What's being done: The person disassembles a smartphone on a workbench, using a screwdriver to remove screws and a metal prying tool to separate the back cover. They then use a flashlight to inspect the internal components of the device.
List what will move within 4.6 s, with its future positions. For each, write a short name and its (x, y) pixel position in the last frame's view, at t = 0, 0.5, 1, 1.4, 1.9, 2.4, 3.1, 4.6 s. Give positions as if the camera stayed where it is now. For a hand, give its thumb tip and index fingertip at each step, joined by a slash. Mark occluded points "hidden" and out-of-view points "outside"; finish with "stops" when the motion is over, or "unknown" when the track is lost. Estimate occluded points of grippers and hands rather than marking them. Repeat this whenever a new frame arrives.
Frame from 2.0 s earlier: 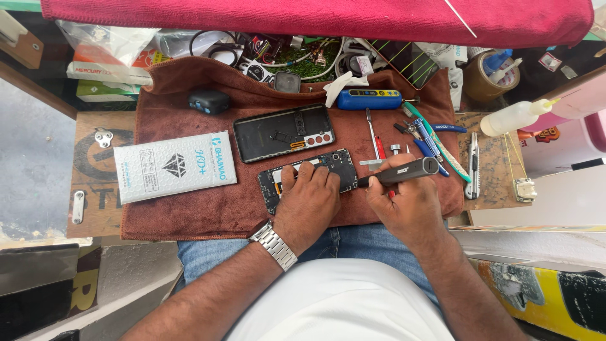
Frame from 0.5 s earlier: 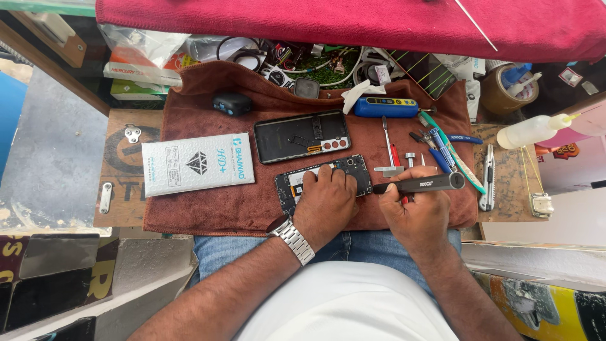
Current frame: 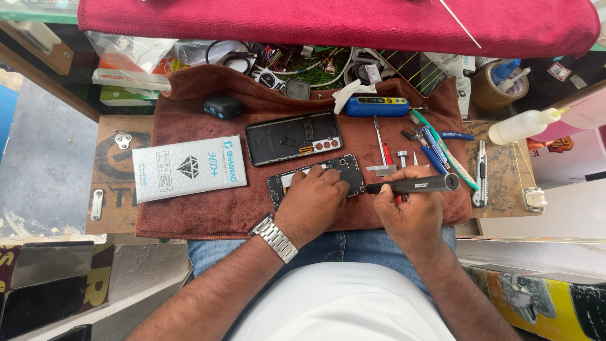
dark grey electric screwdriver: (413, 186) (416, 177) (407, 183) (402, 183) (401, 185) (394, 192) (394, 192) (386, 186)
left hand: (341, 199)/(337, 195) (342, 200)/(335, 193) (330, 203)/(334, 192) (331, 207)/(336, 197) stops
right hand: (385, 187)/(393, 181) (389, 186)/(392, 177) (379, 188)/(382, 179) (374, 188)/(376, 179) (373, 191)/(377, 180) (367, 197)/(373, 181) (367, 201)/(371, 184) (361, 198)/(361, 184)

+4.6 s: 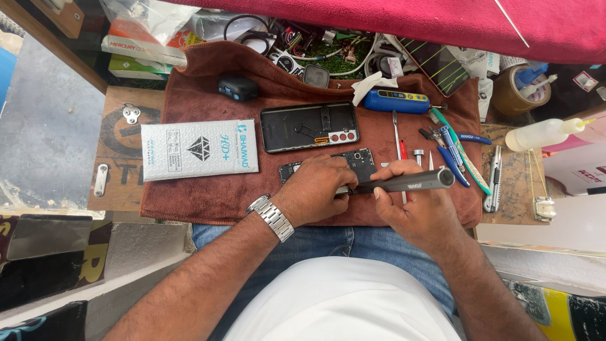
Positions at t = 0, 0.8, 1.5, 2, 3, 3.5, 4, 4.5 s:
dark grey electric screwdriver: (405, 183) (406, 181) (403, 182) (408, 184) (467, 183) (464, 180) (451, 183) (453, 184)
left hand: (343, 203)/(350, 191) (342, 202)/(349, 190) (342, 202)/(350, 188) (352, 199)/(351, 191) (326, 134)/(320, 126) (384, 183)/(392, 179) (381, 182)/(377, 175) (377, 194)/(383, 178)
right hand: (378, 193)/(379, 179) (379, 193)/(378, 177) (377, 195)/(375, 180) (381, 196)/(379, 179) (435, 186)/(443, 173) (435, 185)/(441, 173) (424, 189)/(434, 170) (425, 189)/(436, 173)

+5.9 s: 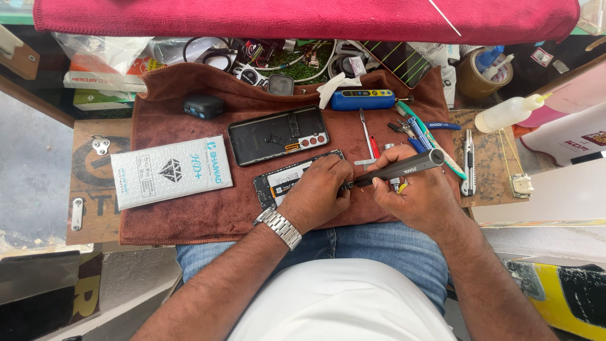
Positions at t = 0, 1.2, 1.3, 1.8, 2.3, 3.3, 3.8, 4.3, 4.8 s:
dark grey electric screwdriver: (398, 170) (408, 171) (415, 167) (411, 155) (402, 158) (376, 143) (376, 140) (380, 139) (382, 139)
left hand: (345, 192)/(345, 183) (354, 190)/(349, 183) (354, 188)/(349, 182) (335, 160)/(327, 156) (255, 121)/(248, 121) (328, 186)/(320, 144) (337, 200)/(324, 151) stops
right hand: (376, 183)/(376, 169) (382, 182)/(383, 167) (388, 178)/(390, 163) (383, 161)/(390, 149) (374, 162)/(381, 151) (356, 157)/(361, 144) (355, 153)/(361, 145) (357, 154)/(363, 144) (360, 153)/(365, 143)

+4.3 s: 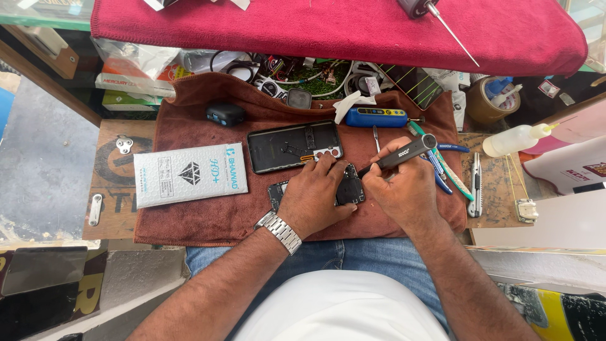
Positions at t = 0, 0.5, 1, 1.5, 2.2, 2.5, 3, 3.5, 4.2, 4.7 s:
dark grey electric screwdriver: (399, 156) (400, 156) (402, 156) (403, 155) (407, 156) (412, 162) (437, 171) (422, 154) (418, 155) (398, 136)
left hand: (352, 213)/(341, 164) (353, 213)/(342, 163) (352, 212)/(342, 163) (352, 213)/(342, 163) (353, 213)/(343, 163) (361, 208)/(349, 162) (357, 180)/(355, 173) (288, 141)/(281, 138) (296, 146)/(291, 138) (346, 217)/(331, 163)
right hand: (375, 168)/(381, 160) (378, 169)/(383, 159) (378, 168)/(383, 159) (379, 168)/(384, 158) (382, 168)/(387, 157) (390, 170)/(397, 156) (408, 171)/(420, 158) (396, 159)/(406, 146) (392, 159)/(401, 146) (375, 151)/(379, 143)

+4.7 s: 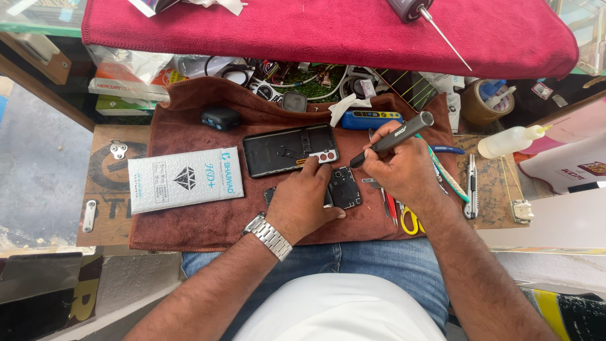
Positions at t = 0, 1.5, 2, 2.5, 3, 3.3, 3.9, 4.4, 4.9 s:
dark grey electric screwdriver: (392, 140) (388, 141) (389, 140) (391, 141) (391, 141) (391, 141) (407, 147) (429, 183) (425, 185)
left hand: (342, 221)/(326, 167) (341, 222)/(325, 165) (342, 222)/(324, 165) (343, 221)/(325, 166) (343, 221)/(325, 165) (343, 221)/(326, 165) (343, 221)/(327, 164) (347, 173)/(340, 164) (357, 170)/(353, 166)
right hand: (369, 155)/(373, 147) (364, 155)/(369, 148) (365, 156)/(370, 148) (366, 155)/(371, 147) (367, 155)/(371, 147) (368, 156)/(372, 148) (381, 155)/(384, 148) (398, 186)/(404, 176) (398, 192)/(402, 184)

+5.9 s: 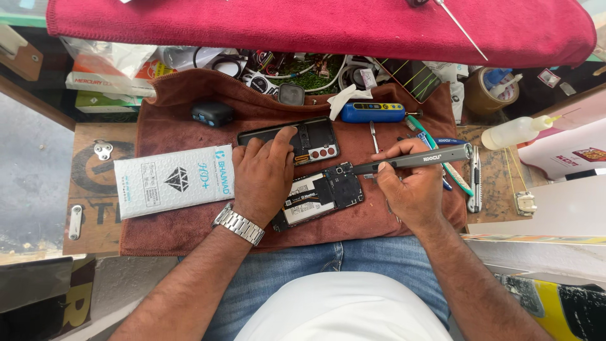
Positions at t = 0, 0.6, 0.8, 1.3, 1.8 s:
dark grey electric screwdriver: (412, 160) (407, 161) (390, 154) (383, 149) (385, 145)
left hand: (291, 154)/(292, 130) (342, 216)/(322, 169) stops
right hand: (384, 167)/(388, 158) (377, 168)/(380, 158) (365, 168)/(368, 158) (356, 163)/(361, 159) (358, 161)/(362, 160)

